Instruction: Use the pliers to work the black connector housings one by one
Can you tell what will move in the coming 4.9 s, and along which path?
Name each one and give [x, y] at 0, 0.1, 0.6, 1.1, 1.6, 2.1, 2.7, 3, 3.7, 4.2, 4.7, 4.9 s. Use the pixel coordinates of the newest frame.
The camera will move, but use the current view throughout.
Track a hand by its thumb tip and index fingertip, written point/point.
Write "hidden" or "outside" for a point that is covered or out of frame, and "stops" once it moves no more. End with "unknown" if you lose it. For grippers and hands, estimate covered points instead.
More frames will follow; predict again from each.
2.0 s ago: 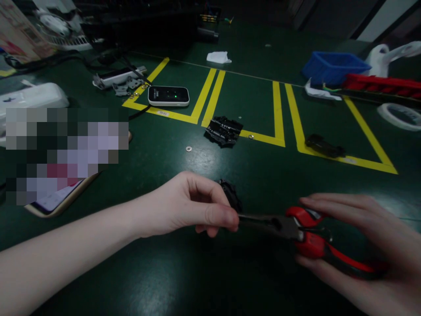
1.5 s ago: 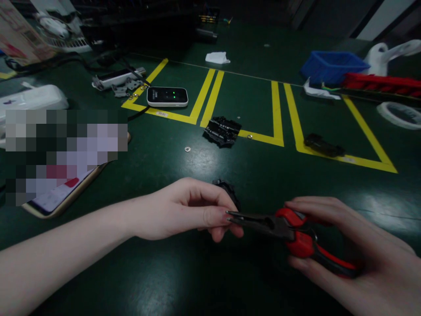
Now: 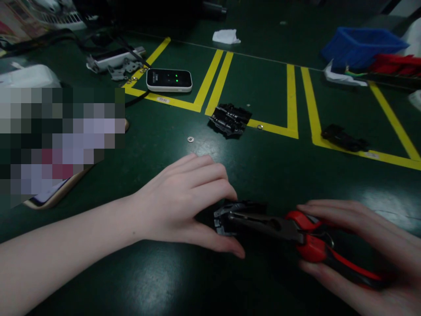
red-handled needle-nose pliers: [301, 233] [304, 233] [301, 232] [300, 230] [287, 224] [300, 220] [413, 155] [343, 125] [325, 161] [305, 168] stops
black connector housing: [237, 218] [237, 217] [237, 219] [235, 218] [230, 217] [228, 210] [229, 183] [233, 182] [256, 173] [254, 183] stops
left hand: [245, 255]/[230, 202] [245, 254]/[230, 202] [244, 258]/[230, 204] [243, 248]/[231, 203] [235, 227]/[243, 196] [231, 216]/[245, 185] [231, 194]/[226, 170] [233, 198]/[228, 171] [257, 181]/[255, 165] [271, 205]/[263, 176] [273, 205]/[266, 171] [279, 209]/[269, 178]
right hand: [297, 256]/[302, 215] [300, 255]/[302, 215] [295, 252]/[302, 212] [297, 253]/[301, 209] [287, 244]/[292, 209] [297, 241]/[303, 200] [384, 186]/[344, 160] [309, 150]/[323, 114] [318, 153]/[313, 140] [310, 159]/[303, 137] [299, 162]/[294, 149] [302, 159]/[302, 131]

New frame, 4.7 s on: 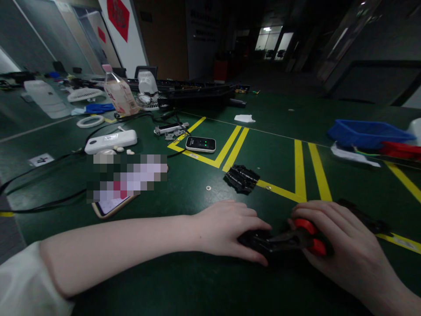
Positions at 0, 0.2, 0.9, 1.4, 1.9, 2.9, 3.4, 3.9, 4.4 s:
red-handled needle-nose pliers: [303, 237] [301, 237] [296, 241] [289, 241] [290, 245] [285, 242] [284, 241] [286, 240] [292, 237]
black connector housing: [256, 241] [254, 240] [254, 247] [255, 248] [254, 250] [254, 244] [254, 247] [255, 243] [254, 233]
left hand: [271, 269]/[269, 232] [275, 273]/[270, 239] [275, 283]/[264, 245] [274, 283]/[264, 244] [280, 291]/[242, 248] [275, 283]/[268, 243] [273, 288]/[268, 246] [274, 284]/[274, 235] [280, 277]/[274, 238]
right hand: [298, 230]/[291, 216] [300, 228]/[292, 202] [288, 229]/[287, 222] [287, 230]/[288, 230] [286, 232]/[288, 234] [284, 240]/[284, 237] [283, 239]/[284, 233] [283, 240]/[285, 237] [288, 233]/[290, 232]

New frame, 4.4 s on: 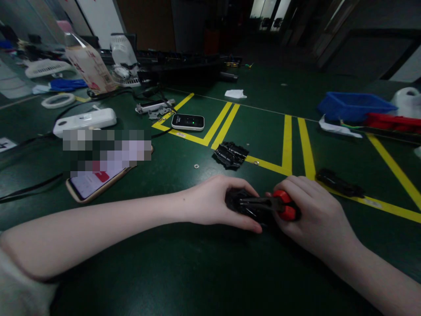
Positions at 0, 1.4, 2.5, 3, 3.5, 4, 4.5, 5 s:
red-handled needle-nose pliers: [278, 205] [289, 198] [288, 197] [284, 199] stops
left hand: [265, 238]/[262, 205] [252, 225]/[267, 182] [247, 216]/[252, 192] [249, 224]/[251, 198] [250, 222]/[252, 198] [257, 226]/[252, 206] stops
right hand: [275, 201]/[277, 200] [287, 196]/[287, 192] [281, 199]/[285, 192] [291, 203]/[278, 172] [298, 189]/[286, 184] [299, 185]/[286, 185] [293, 187]/[282, 185] [294, 187]/[286, 187]

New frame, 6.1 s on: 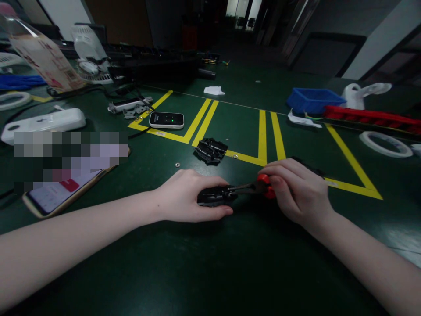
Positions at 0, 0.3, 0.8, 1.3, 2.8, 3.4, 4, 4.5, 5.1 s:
left hand: [231, 211]/[230, 193] [230, 212]/[230, 193] [231, 209]/[231, 194] [232, 209]/[230, 192] [230, 205]/[226, 189] [230, 200]/[231, 183] [227, 203]/[231, 188] [228, 198]/[234, 179] [229, 204]/[226, 187]
right hand: [270, 175]/[260, 176] [270, 175]/[260, 179] [270, 177]/[262, 182] [269, 175]/[262, 181] [249, 183]/[258, 183] [252, 181]/[260, 182] [254, 177]/[259, 176] [263, 172]/[262, 183] [264, 171]/[263, 183]

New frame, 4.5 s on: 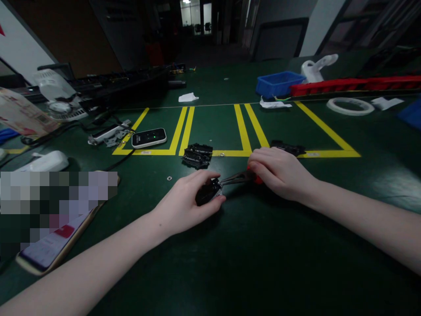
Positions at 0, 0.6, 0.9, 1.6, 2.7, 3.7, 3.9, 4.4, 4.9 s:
red-handled needle-nose pliers: [250, 176] [250, 175] [249, 178] [250, 181] [249, 183] [246, 185] stops
left hand: [223, 197]/[224, 177] [225, 202]/[219, 187] [221, 198]/[223, 177] [211, 178]/[217, 156] [226, 205]/[215, 154] [227, 209]/[221, 169] [227, 211]/[221, 172] [233, 214]/[219, 173] [233, 214]/[220, 169]
right hand: [248, 163]/[251, 173] [248, 162]/[252, 173] [247, 165]/[251, 175] [246, 169]/[251, 178] [245, 169]/[252, 179] [240, 181]/[250, 180] [236, 201]/[248, 180] [241, 191]/[247, 179] [239, 198]/[244, 180]

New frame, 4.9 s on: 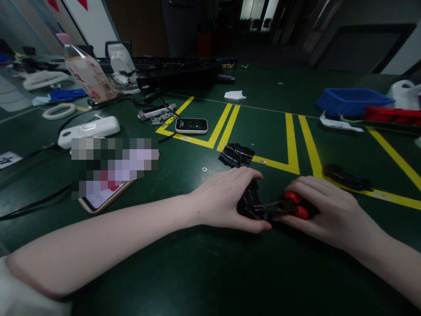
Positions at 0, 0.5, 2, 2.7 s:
black connector housing: [251, 201] [249, 199] [253, 209] [249, 198]
left hand: [272, 229]/[265, 178] [266, 222]/[266, 176] [261, 236]/[275, 184] [261, 220]/[264, 168]

